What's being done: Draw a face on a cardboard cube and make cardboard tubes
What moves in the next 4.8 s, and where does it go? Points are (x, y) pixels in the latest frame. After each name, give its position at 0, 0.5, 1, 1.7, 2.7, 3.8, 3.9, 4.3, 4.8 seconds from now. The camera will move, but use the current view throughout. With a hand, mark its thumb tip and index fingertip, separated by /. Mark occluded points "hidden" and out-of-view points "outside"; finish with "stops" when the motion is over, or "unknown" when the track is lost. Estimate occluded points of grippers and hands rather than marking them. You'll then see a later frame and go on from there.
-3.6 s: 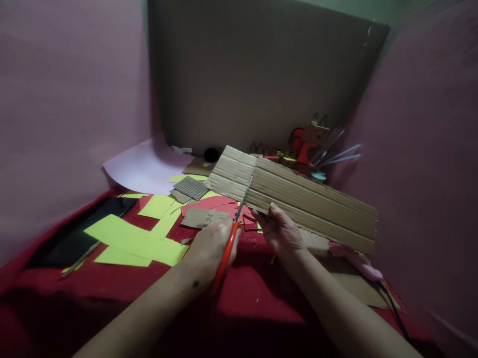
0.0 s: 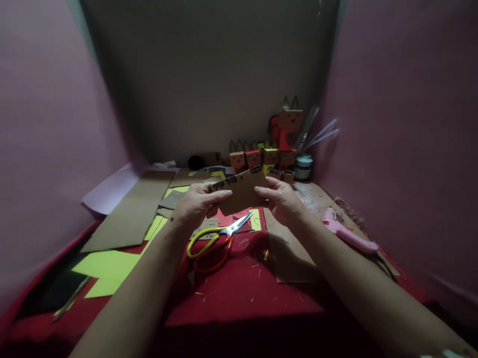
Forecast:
small corrugated cardboard piece: (241, 190) (246, 197) (244, 197) (246, 200) (241, 209) (247, 204) (247, 205) (246, 208) (240, 209)
left hand: (232, 191)/(225, 197) (230, 201)/(235, 195) (229, 193)/(231, 192) (238, 198)/(230, 205) (250, 210)/(245, 218) (256, 230)/(256, 234) (255, 230)/(256, 232) (254, 229)/(247, 232) (245, 226)/(244, 230)
right hand: (254, 188)/(254, 182) (266, 188)/(261, 192) (257, 204)/(253, 184) (252, 207)/(242, 196) (250, 207)/(237, 219) (248, 211)/(244, 202) (248, 211)/(246, 202) (251, 207)/(239, 213) (249, 227)/(239, 227)

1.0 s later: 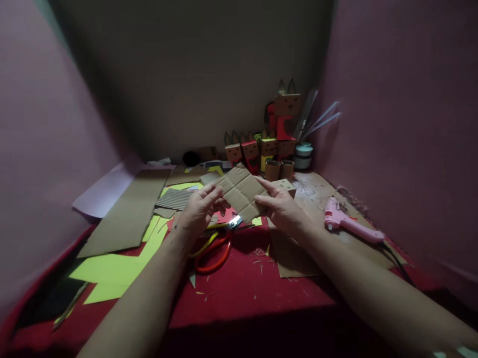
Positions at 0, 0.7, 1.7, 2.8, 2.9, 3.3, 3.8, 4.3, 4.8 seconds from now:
small corrugated cardboard piece: (241, 192) (244, 196) (240, 205) (246, 199) (245, 200) (244, 203) (239, 205) stops
left hand: (225, 189)/(228, 188) (235, 193)/(228, 201) (248, 205)/(244, 214) (256, 226)/(256, 230) (255, 226)/(256, 228) (254, 225)/(246, 229) (244, 223)/(243, 227) (245, 224)/(244, 228) (249, 221)/(245, 229)
right hand: (255, 199)/(251, 177) (250, 202)/(239, 192) (248, 202)/(235, 216) (246, 206)/(243, 197) (247, 207)/(245, 197) (249, 202)/(237, 209) (248, 223)/(238, 224) (248, 223)/(242, 233) (252, 221)/(249, 228)

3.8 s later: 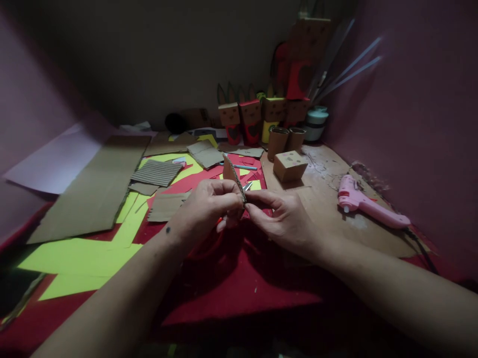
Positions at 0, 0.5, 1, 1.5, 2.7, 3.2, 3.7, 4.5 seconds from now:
small corrugated cardboard piece: (235, 182) (235, 182) (236, 181) (234, 177) (246, 186) (256, 180) (257, 180) (251, 184)
left hand: (243, 206)/(242, 211) (244, 206)/(243, 212) (249, 204)/(244, 213) (246, 202)/(240, 212) (241, 198)/(242, 205) (252, 192)/(243, 199) (248, 190)/(245, 199) (243, 188)/(238, 200)
right hand: (248, 206)/(235, 206) (248, 205)/(240, 217) (253, 203)/(248, 212) (252, 200)/(249, 208) (251, 196)/(254, 205) (253, 189)/(257, 198) (256, 186)/(259, 194) (239, 200)/(260, 204)

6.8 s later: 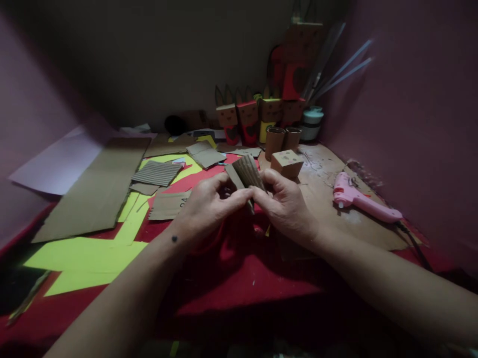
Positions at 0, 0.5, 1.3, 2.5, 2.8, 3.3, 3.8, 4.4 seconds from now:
small corrugated cardboard piece: (249, 177) (252, 173) (267, 156) (278, 142) (285, 141) (274, 159) (241, 199) (231, 190)
thin brown cardboard liner sheet: hidden (224, 186) (225, 181) (225, 176) (225, 175) (191, 166) (193, 170) (193, 170)
left hand: (246, 192)/(240, 196) (238, 196)/(236, 196) (233, 188)/(234, 183) (239, 197)/(237, 187) (226, 187)/(227, 187) (189, 155)/(172, 144) (235, 173)/(236, 170) (226, 169)/(226, 167)
right hand: (252, 187)/(252, 189) (262, 180)/(275, 192) (258, 169)/(252, 177) (264, 161)/(275, 192) (268, 156)/(263, 158) (258, 173)/(261, 167) (246, 222)/(229, 200) (238, 221)/(231, 210)

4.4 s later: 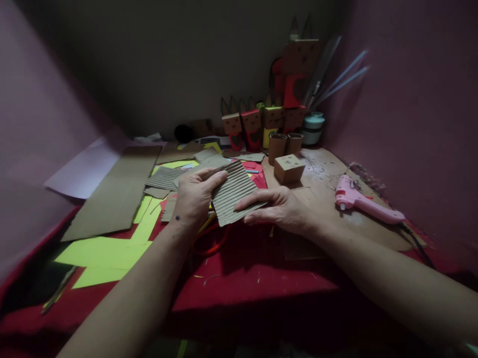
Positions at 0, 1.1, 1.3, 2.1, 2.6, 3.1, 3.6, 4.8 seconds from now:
small corrugated cardboard piece: (236, 193) (251, 192) (249, 184) (253, 175) (253, 174) (249, 169) (249, 171) (254, 166)
left hand: (231, 174)/(231, 171) (246, 197)/(266, 187) (237, 197)/(258, 177) (241, 180)/(244, 191) (243, 183)/(244, 193) (240, 177)/(242, 174) (246, 184)/(245, 178) (247, 183)/(244, 186)
right hand: (243, 221)/(236, 211) (258, 184)/(253, 192) (256, 180)/(250, 186) (258, 176)/(252, 173) (258, 177)/(256, 172) (263, 182)/(263, 181) (259, 184)/(258, 187) (269, 165)/(275, 171)

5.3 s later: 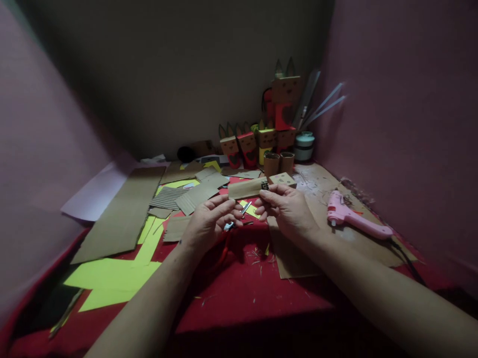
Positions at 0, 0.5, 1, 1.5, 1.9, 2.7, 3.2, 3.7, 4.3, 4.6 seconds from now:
small corrugated cardboard piece: (247, 189) (245, 193) (244, 196) (240, 197) (239, 196) (245, 201) (243, 196) stops
left hand: (240, 204)/(237, 201) (236, 205)/(237, 201) (231, 203)/(232, 198) (236, 203)/(232, 202) (238, 201)/(235, 202) (244, 208)/(244, 208) (241, 204)/(239, 217) (241, 206)/(243, 210) (236, 206)/(240, 203) (234, 209)/(238, 205)
right hand: (258, 191)/(266, 195) (254, 196)/(264, 198) (255, 197)/(264, 199) (251, 198)/(260, 202) (251, 199)/(259, 199) (245, 208)/(248, 209) (254, 194)/(254, 197) (253, 195)/(254, 204) (255, 207)/(251, 218) (253, 199)/(250, 200)

